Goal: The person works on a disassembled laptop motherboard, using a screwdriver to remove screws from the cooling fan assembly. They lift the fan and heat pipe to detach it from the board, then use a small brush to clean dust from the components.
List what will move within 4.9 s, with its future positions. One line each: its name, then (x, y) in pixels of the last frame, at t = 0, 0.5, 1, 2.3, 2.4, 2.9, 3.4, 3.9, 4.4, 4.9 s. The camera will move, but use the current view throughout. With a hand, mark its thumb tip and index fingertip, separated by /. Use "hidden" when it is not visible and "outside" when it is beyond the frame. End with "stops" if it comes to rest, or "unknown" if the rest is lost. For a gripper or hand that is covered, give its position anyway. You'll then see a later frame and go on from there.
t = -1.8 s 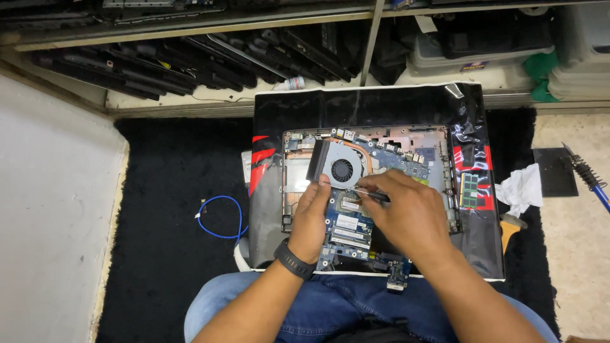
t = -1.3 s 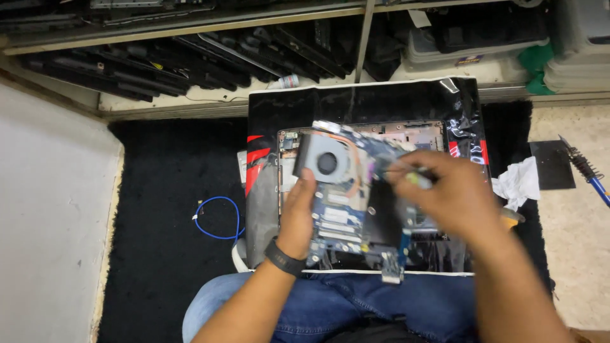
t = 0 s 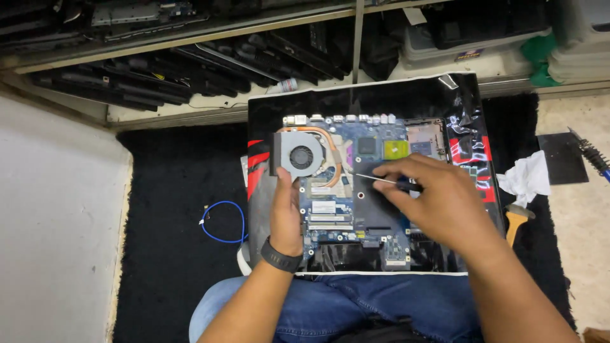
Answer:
blue laptop motherboard: (355, 188) (365, 201) (359, 197) (360, 201) (360, 201) (364, 204) (365, 206) (367, 207) (368, 207) (362, 200)
cooling fan with copper heat pipe: (307, 159) (324, 167) (320, 164) (324, 165) (324, 165) (333, 168) (334, 170) (336, 171) (337, 171) (329, 167)
black-handled screwdriver: (398, 184) (383, 188) (391, 175) (418, 185) (418, 185) (410, 183) (403, 189) (409, 191) (437, 185) (417, 188)
left hand: (280, 172)/(294, 152) (295, 177)/(308, 158) (293, 173)/(304, 162) (298, 172)/(317, 163) (299, 173)/(317, 162) (307, 176)/(320, 168) (310, 177)/(322, 170) (312, 178)/(326, 171) (313, 178)/(331, 184) (305, 173)/(321, 167)
right hand: (379, 188)/(378, 175) (371, 191)/(368, 180) (378, 184)/(385, 162) (406, 187)/(414, 183) (406, 185)/(416, 183) (401, 196)/(407, 163) (415, 189)/(412, 171) (417, 189)/(432, 159) (413, 192)/(438, 164) (421, 199)/(416, 178)

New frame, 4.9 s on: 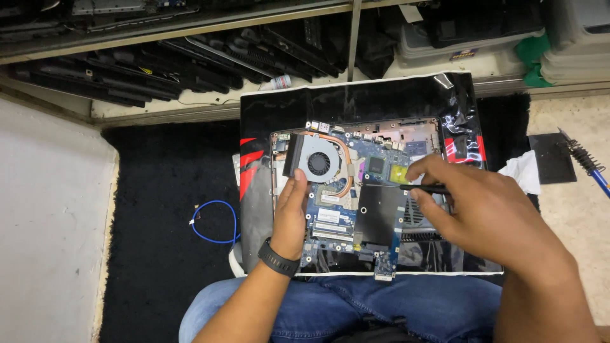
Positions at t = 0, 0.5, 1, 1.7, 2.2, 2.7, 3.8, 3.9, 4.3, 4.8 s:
blue laptop motherboard: (357, 200) (357, 199) (351, 195) (355, 200) (366, 213) (367, 216) (368, 220) stops
cooling fan with copper heat pipe: (324, 166) (323, 165) (312, 162) (317, 163) (334, 172) (337, 174) (343, 178) stops
black-handled screwdriver: (414, 188) (384, 191) (414, 179) (438, 162) (422, 168) (416, 167) (400, 174) (398, 174) (416, 158) (412, 160)
left hand: (299, 172)/(316, 166) (298, 171)/(317, 169) (287, 169)/(303, 154) (291, 171)/(306, 159) (309, 177)/(317, 167) (313, 179)/(317, 172) (319, 181)/(333, 174) stops
right hand: (418, 200)/(413, 178) (392, 201)/(368, 170) (415, 189)/(394, 168) (426, 165)/(427, 160) (417, 176)/(406, 137) (410, 175)/(413, 160) (399, 184)/(392, 164) (409, 180)/(394, 166) (405, 165)/(411, 147) (404, 167)/(414, 152)

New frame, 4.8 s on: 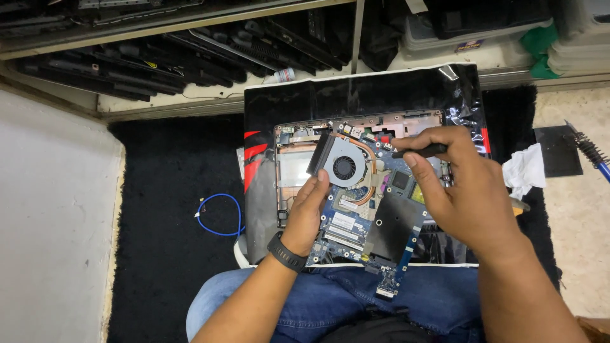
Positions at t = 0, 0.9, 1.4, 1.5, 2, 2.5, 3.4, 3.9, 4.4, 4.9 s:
black-handled screwdriver: (419, 152) (413, 166) (430, 169) (414, 168) (438, 163) (430, 161) (399, 165) (390, 170) (393, 168) (387, 173)
left hand: (323, 173)/(339, 168) (328, 176)/(342, 177) (329, 175)/(343, 175) (327, 176)/(341, 177) (326, 175)/(339, 168) (321, 172)/(323, 167) (322, 168)/(343, 174) (329, 175)/(346, 190) (329, 175)/(346, 192) (327, 173)/(347, 185)
right hand: (411, 159)/(421, 143) (428, 157)/(439, 132) (413, 172)/(432, 141) (426, 163)/(434, 145) (418, 163)/(437, 137) (426, 166)/(438, 142) (382, 172)/(376, 157) (381, 178)/(378, 167) (382, 177)/(383, 167) (376, 172)/(379, 164)

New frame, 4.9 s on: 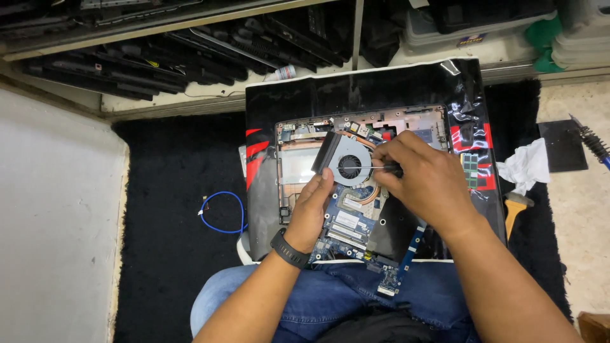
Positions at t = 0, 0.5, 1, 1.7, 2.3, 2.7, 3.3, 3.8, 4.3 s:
blue laptop motherboard: (377, 212) (374, 209) (377, 211) (377, 211) (351, 182) (345, 175) (363, 194) stops
cooling fan with copper heat pipe: (354, 170) (349, 166) (355, 170) (355, 170) (310, 148) (300, 146) (329, 156) (330, 156) (336, 151)
black-handled screwdriver: (387, 168) (398, 165) (391, 167) (389, 172) (454, 156) (453, 146) (416, 166) (381, 185) (388, 187)
left hand: (327, 168)/(347, 181) (321, 162)/(344, 175) (330, 170)/(348, 187) (329, 167)/(340, 195) (281, 157)/(301, 142) (274, 157)/(286, 139) (301, 163)/(315, 148) (305, 165)/(320, 156) (339, 199)/(334, 164)
right hand: (376, 167)/(379, 159) (382, 168)/(379, 153) (377, 171)/(380, 162) (376, 172)/(378, 161) (439, 164)/(443, 151) (445, 153)/(443, 142) (363, 210)/(369, 128) (356, 209)/(356, 144) (362, 206)/(363, 143)

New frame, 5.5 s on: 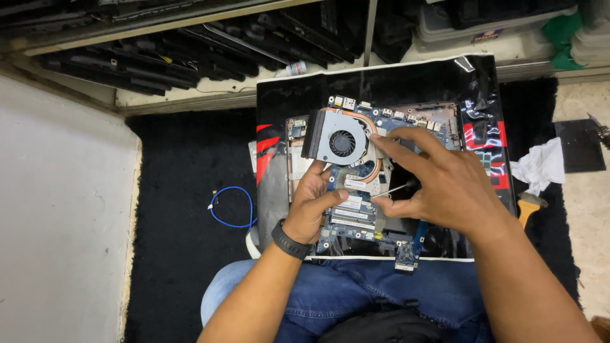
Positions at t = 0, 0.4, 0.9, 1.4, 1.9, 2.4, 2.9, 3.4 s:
blue laptop motherboard: (377, 191) (381, 195) (387, 200) (393, 209) (397, 211) (403, 213) (398, 203) (391, 216)
cooling fan with copper heat pipe: (347, 146) (354, 143) (377, 129) (383, 131) (385, 125) (382, 128) (365, 134) (353, 153)
black-handled screwdriver: (402, 187) (428, 172) (467, 150) (466, 141) (465, 147) (464, 152) hidden hidden
left hand: (347, 190)/(344, 161) (349, 191)/(339, 143) (353, 196)/(353, 149) (354, 199)/(356, 151) (357, 200)/(358, 155) (358, 196)/(359, 161) (353, 187)/(350, 159) (355, 179)/(332, 139)
right hand: (375, 208)/(376, 140) (392, 203)/(385, 137) (428, 166)/(407, 128) (431, 152)/(412, 130) (448, 122)/(423, 126) (452, 116)/(416, 126) (417, 150)/(402, 135) (417, 144)/(412, 132)

